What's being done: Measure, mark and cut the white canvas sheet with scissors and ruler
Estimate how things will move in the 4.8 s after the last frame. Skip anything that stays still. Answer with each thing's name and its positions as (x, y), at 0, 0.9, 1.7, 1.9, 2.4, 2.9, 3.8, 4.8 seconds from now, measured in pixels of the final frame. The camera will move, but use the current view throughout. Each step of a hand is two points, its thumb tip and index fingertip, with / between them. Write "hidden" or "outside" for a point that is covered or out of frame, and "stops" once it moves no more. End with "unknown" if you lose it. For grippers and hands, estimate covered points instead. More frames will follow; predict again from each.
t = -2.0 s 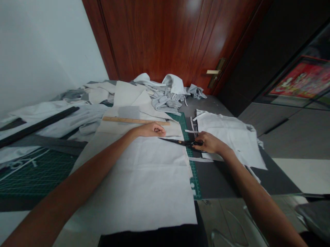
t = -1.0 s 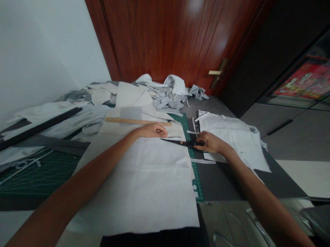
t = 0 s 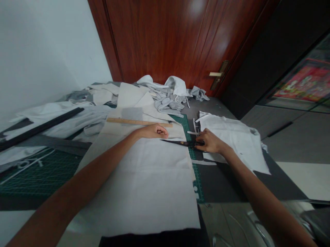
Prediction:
black tailor's scissors: (182, 143) (178, 142) (179, 143) (178, 143) (178, 143) (178, 143) (179, 143) (175, 142)
right hand: (194, 147)/(201, 147) (190, 145)/(197, 146) (190, 146)/(197, 146) (190, 146)/(197, 146) (190, 146)/(197, 146) (190, 146)/(197, 146) (192, 146)/(198, 145) (186, 146)/(193, 145)

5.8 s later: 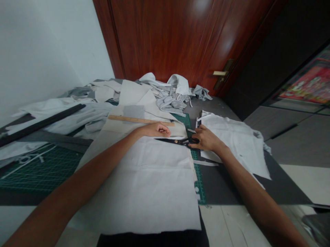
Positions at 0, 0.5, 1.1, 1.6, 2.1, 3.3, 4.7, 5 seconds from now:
black tailor's scissors: (176, 141) (176, 141) (177, 142) (178, 142) (176, 142) (174, 141) (169, 141) (169, 140)
left hand: (170, 139)/(168, 139) (171, 138)/(167, 138) (170, 139)/(168, 139) (156, 140)/(155, 140) (164, 139)/(161, 137) (165, 138)/(163, 138) stops
right hand: (188, 145)/(195, 143) (188, 145)/(195, 143) (188, 145)/(195, 144) (189, 145)/(197, 145) (189, 146)/(196, 145) (185, 145)/(193, 145) (181, 145)/(187, 143) (180, 146)/(187, 143)

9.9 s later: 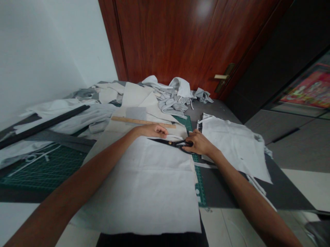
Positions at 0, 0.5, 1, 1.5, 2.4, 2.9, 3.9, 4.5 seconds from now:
black tailor's scissors: (170, 143) (171, 144) (171, 144) (170, 144) (170, 143) (170, 143) (164, 142) (163, 141)
right hand: (182, 148)/(189, 147) (182, 148)/(189, 147) (182, 148)/(189, 146) (182, 148)/(189, 145) (182, 147)/(189, 146) (182, 148)/(189, 147) (176, 146)/(184, 145) (175, 147)/(183, 145)

